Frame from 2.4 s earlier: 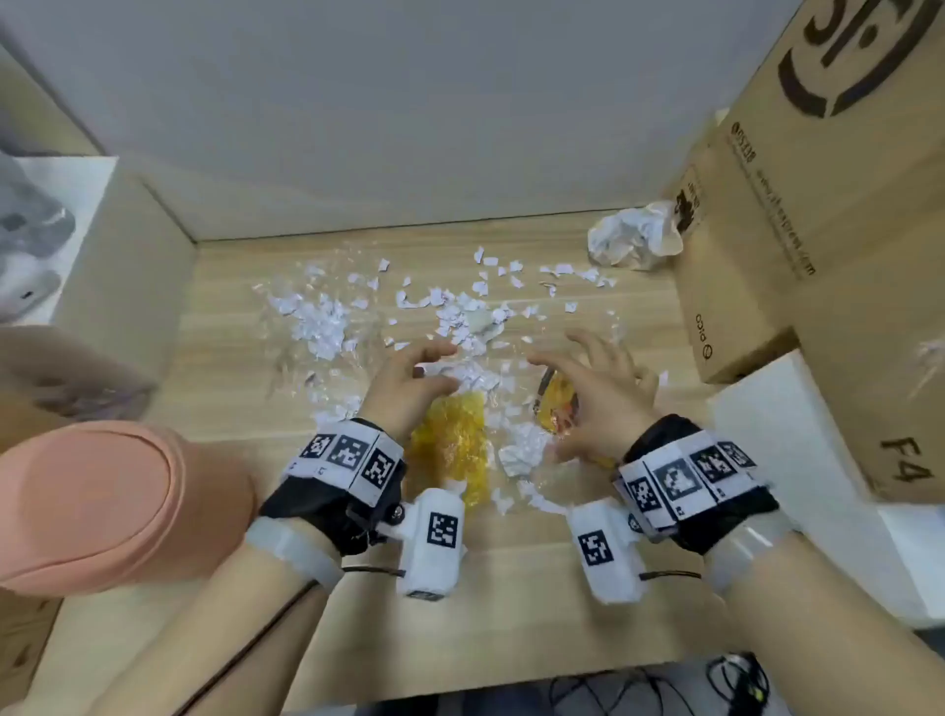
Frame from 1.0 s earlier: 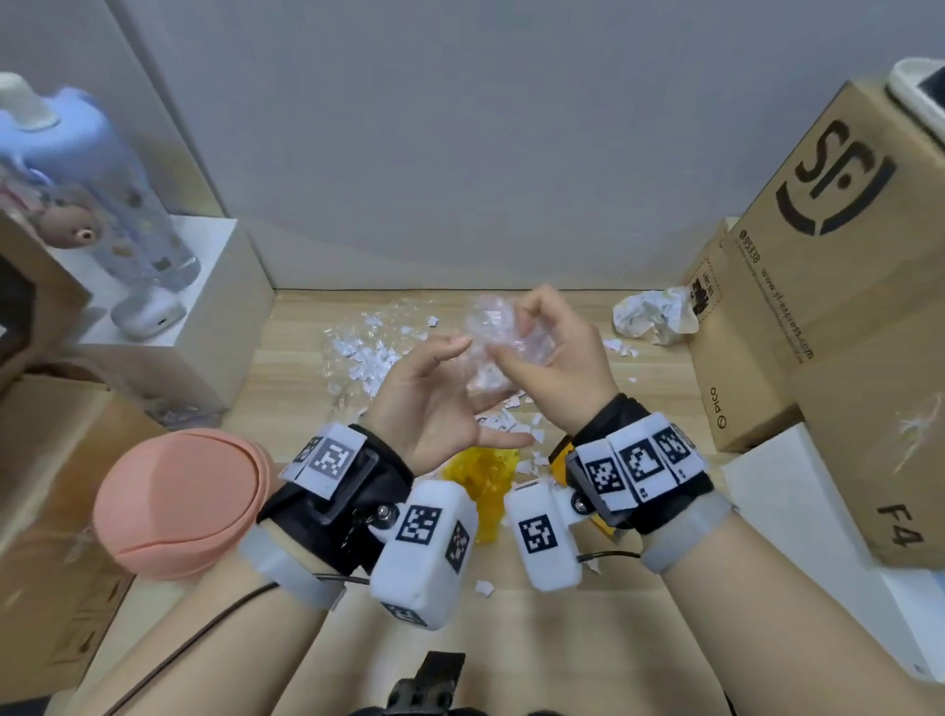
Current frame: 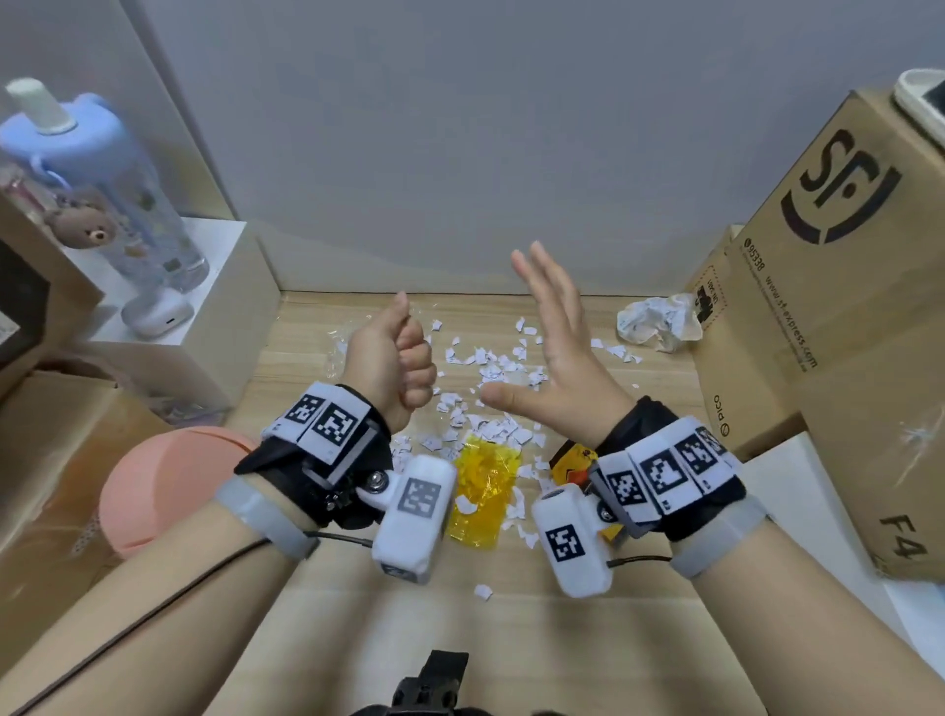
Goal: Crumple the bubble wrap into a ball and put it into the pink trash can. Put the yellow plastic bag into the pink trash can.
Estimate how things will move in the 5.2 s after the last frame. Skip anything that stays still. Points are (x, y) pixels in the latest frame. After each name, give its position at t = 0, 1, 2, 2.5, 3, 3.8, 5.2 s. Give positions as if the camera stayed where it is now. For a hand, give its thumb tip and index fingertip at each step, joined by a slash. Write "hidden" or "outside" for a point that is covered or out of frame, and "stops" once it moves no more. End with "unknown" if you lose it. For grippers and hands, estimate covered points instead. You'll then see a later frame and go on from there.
clear bubble wrap piece: hidden (380, 384) (182, 437) (209, 452) (240, 469) (240, 469) hidden
yellow plastic bag: (483, 490) (483, 490) (483, 490) (483, 490) (470, 502) (404, 434) (308, 503)
yellow and black snack bag: (576, 469) (576, 469) (576, 469) (576, 469) (576, 469) (576, 469) (595, 465)
pink swing-lid trash can: (170, 484) (170, 484) (194, 477) (201, 466) (251, 462) (273, 492) (282, 494)
left hand: (401, 287)/(400, 349) (151, 419)/(152, 400) (204, 447)/(193, 410) (225, 440)/(199, 402) (260, 434)/(227, 400) (286, 459)/(255, 423) (280, 456)/(252, 428)
right hand: (466, 390)/(510, 246) (353, 352)/(397, 409) (237, 469)/(266, 448) (232, 476)/(243, 487) (467, 541)/(466, 454) (421, 426)/(419, 380) (548, 463)/(574, 438)

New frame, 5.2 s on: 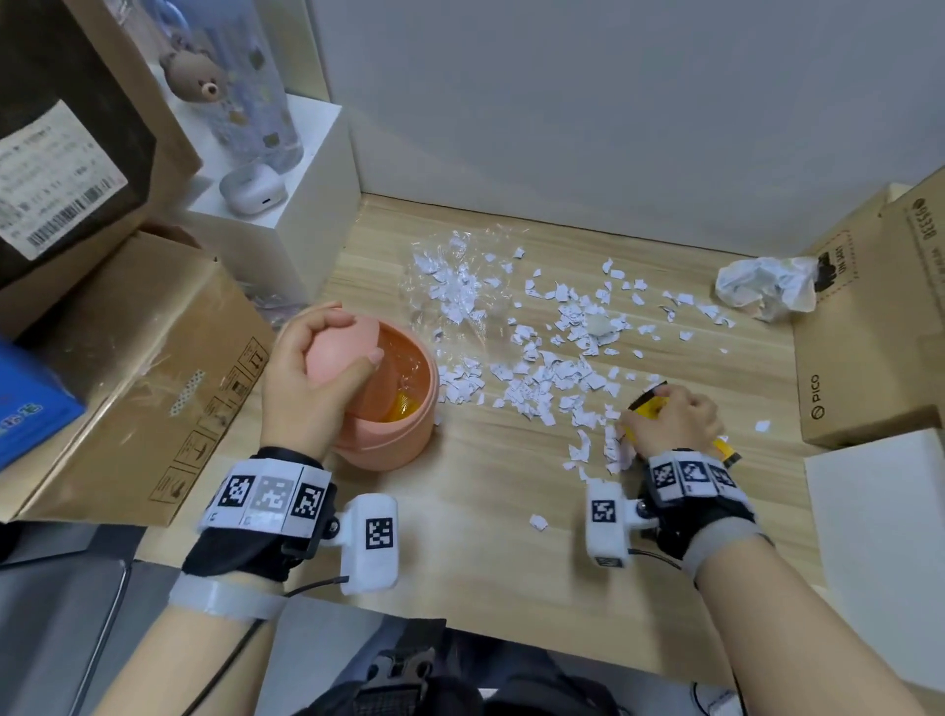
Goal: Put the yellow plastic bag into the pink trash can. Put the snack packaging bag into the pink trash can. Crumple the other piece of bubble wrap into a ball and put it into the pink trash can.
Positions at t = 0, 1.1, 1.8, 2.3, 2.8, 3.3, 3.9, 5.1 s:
yellow and black snack bag: (679, 424) (395, 345) (392, 358) (396, 378) (335, 348) (335, 348) hidden hidden
clear bubble wrap piece: (461, 288) (461, 288) (461, 288) (461, 288) (461, 288) (461, 288) (522, 223) (547, 247)
pink swing-lid trash can: (378, 393) (371, 392) (365, 386) (359, 383) (313, 359) (313, 343) (288, 317) (288, 317)
left hand: (374, 355)/(351, 322) (381, 355)/(352, 324) (379, 356)/(357, 324) (377, 353)/(354, 321) (323, 326)/(296, 294) (322, 314)/(294, 275) (570, 269)/(527, 136) (624, 202)/(630, 250)
right hand: (624, 413)/(654, 393) (430, 367)/(406, 347) (383, 370)/(399, 377) (378, 422)/(398, 431) (371, 319)/(363, 324) (477, 344)/(482, 323) (530, 272)/(504, 216) (547, 257)/(524, 204)

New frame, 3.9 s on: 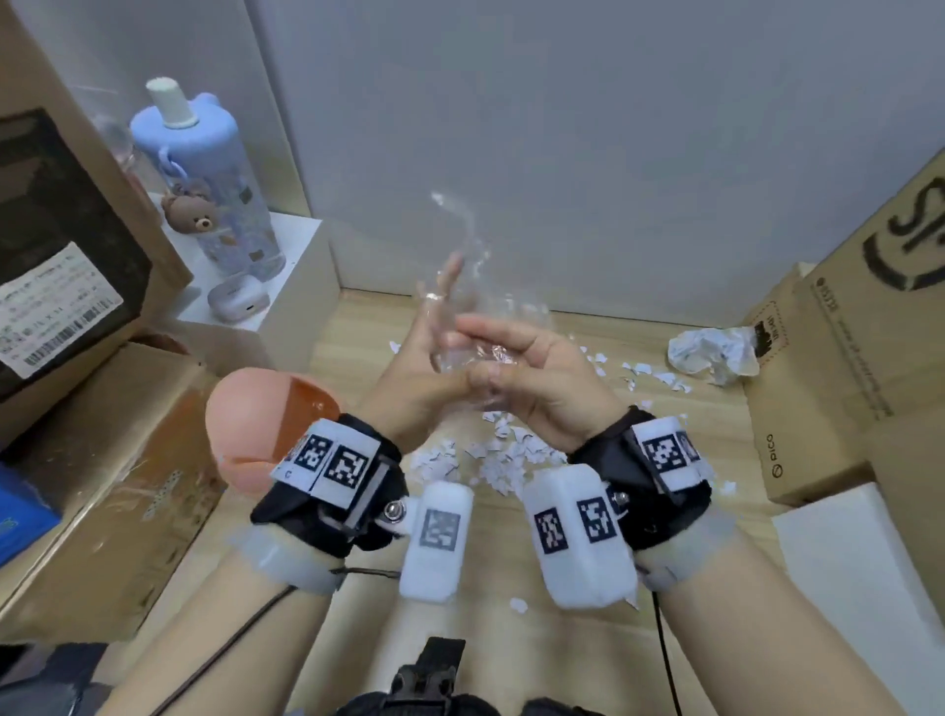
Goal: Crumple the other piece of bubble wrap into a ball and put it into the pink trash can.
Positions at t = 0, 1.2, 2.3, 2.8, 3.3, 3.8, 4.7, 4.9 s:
clear bubble wrap piece: (480, 317) (508, 335) (456, 350) (462, 361) (425, 364) (325, 416) hidden hidden
pink swing-lid trash can: (266, 425) (266, 425) (266, 425) (266, 425) (266, 425) (285, 446) (285, 438) (298, 432)
left hand: (506, 371)/(470, 258) (553, 309)/(565, 345) (466, 312)/(479, 294) (493, 294)/(520, 273) (409, 311)/(441, 336) (274, 395)/(260, 354) (301, 395)/(279, 368) (309, 390)/(287, 370)
right hand: (480, 369)/(455, 323) (496, 353)/(475, 308) (471, 375)/(459, 306) (470, 369)/(467, 279) (439, 354)/(418, 349) (313, 395)/(323, 394) (301, 481)/(313, 459) (297, 495)/(323, 483)

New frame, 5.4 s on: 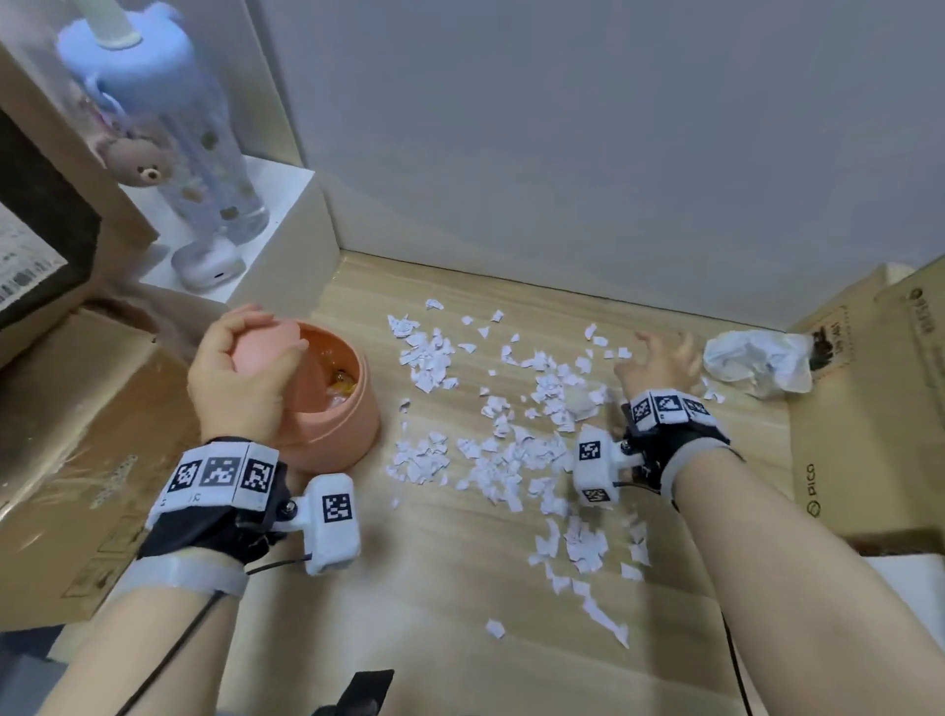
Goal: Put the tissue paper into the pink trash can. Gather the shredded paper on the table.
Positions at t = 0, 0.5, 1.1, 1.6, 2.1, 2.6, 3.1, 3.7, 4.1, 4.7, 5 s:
crumpled white tissue paper: (758, 362) (769, 357) (614, 285) (344, 382) (367, 367) (360, 400) (332, 405) (295, 413) hidden hidden hidden
shredded white paper: (517, 443) (517, 443) (517, 443) (517, 443) (517, 443) (517, 443) (517, 443) (517, 443) (517, 443) (550, 467) (545, 467)
pink swing-lid trash can: (310, 399) (343, 378) (346, 381) (342, 414) (345, 407) (348, 404) (318, 417) (272, 419) (244, 416) stops
left hand: (300, 341)/(270, 317) (335, 321)/(315, 302) (341, 322)/(319, 303) (345, 369)/(327, 337) (339, 365)/(325, 338) (345, 359)/(326, 337) (307, 379)/(281, 354) (220, 369)/(213, 352) (413, 426)/(414, 386) (495, 452)/(490, 412) (489, 486)/(488, 444)
right hand: (622, 367)/(633, 337) (699, 392)/(693, 349) (579, 298)/(575, 280) (358, 381)/(350, 375) (367, 377)/(370, 332) (336, 449)/(369, 432) (333, 472)/(340, 439) (487, 409)/(467, 399) (685, 514)/(732, 489) (583, 488)/(605, 453) (565, 527)/(588, 490)

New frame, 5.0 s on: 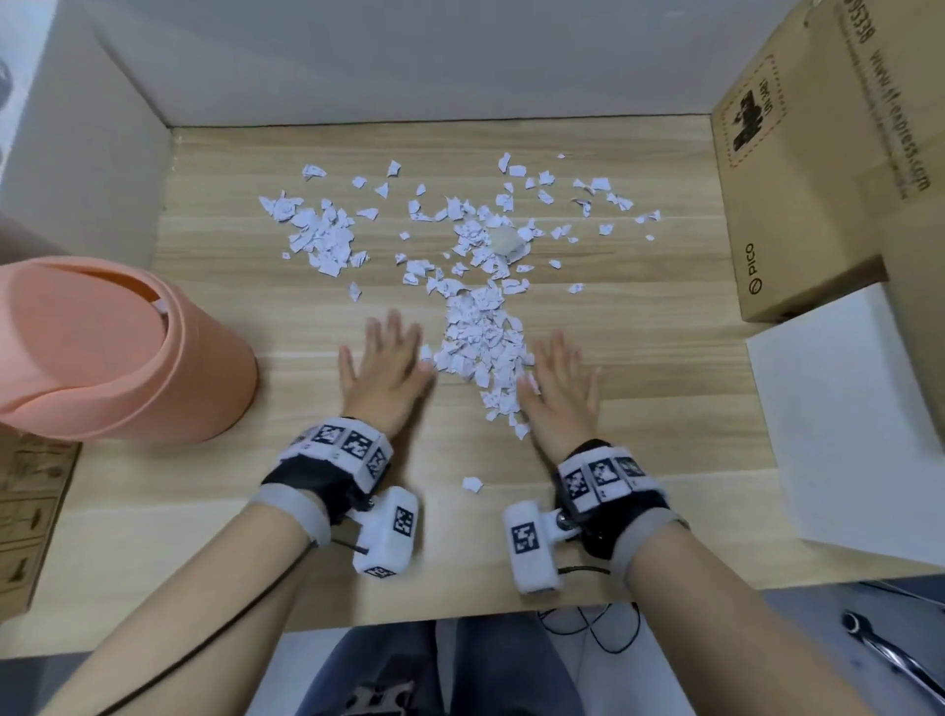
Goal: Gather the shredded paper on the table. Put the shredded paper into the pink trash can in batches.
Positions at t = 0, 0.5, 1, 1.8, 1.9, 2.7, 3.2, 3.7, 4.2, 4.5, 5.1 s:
shredded white paper: (480, 317) (482, 334) (487, 241) (470, 208) (466, 206) (463, 277) (479, 315) (462, 337) (461, 352) (460, 355) (262, 460)
left hand: (429, 359)/(417, 317) (431, 408)/(450, 422) (439, 339)/(466, 331) (394, 166)/(367, 127) (424, 170)/(408, 135) (325, 211)/(292, 176) (475, 316)/(469, 279) (368, 244)/(342, 219) (437, 333)/(435, 299) (407, 346)/(389, 310) (243, 227)/(243, 168)
right hand: (518, 376)/(534, 335) (571, 396)/(572, 448) (484, 330)/(478, 342) (515, 171)/(528, 135) (483, 176)/(482, 142) (572, 214)/(589, 182) (487, 316)/(488, 274) (510, 293)/(521, 257) (478, 318)/(471, 290) (506, 344)/(523, 303) (350, 296)/(333, 268)

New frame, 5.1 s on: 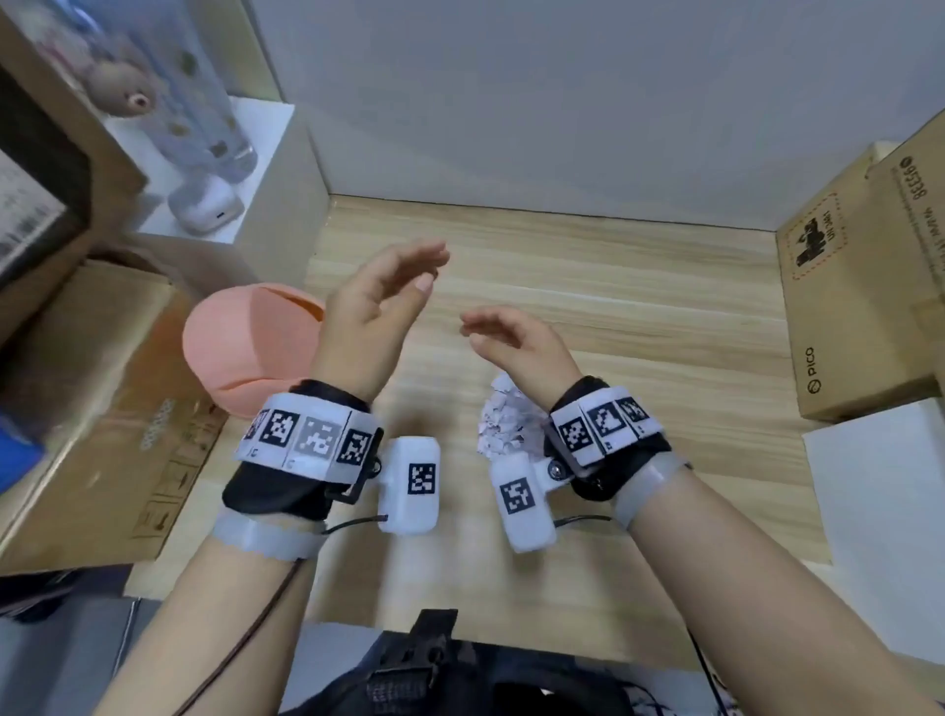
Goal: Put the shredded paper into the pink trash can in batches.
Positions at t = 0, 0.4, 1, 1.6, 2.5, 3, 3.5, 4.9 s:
shredded white paper: (509, 421) (509, 421) (509, 421) (526, 420) (430, 337) (498, 418) (498, 418) (495, 311)
pink swing-lid trash can: (258, 350) (294, 359) (387, 355) (406, 352) (412, 352) (416, 351) (404, 345) (429, 336)
left hand: (428, 283)/(439, 245) (266, 339)/(204, 292) (403, 338)/(360, 262) (421, 335)/(377, 263) (419, 339)/(376, 262) (417, 341)/(374, 262) (413, 328)/(366, 255) (427, 318)/(389, 247)
right hand: (471, 341)/(461, 318) (328, 395)/(302, 366) (455, 373)/(450, 319) (548, 429)/(524, 413) (428, 335)/(408, 306) (443, 337)/(422, 287) (458, 365)/(440, 343) (474, 321)/(476, 302)

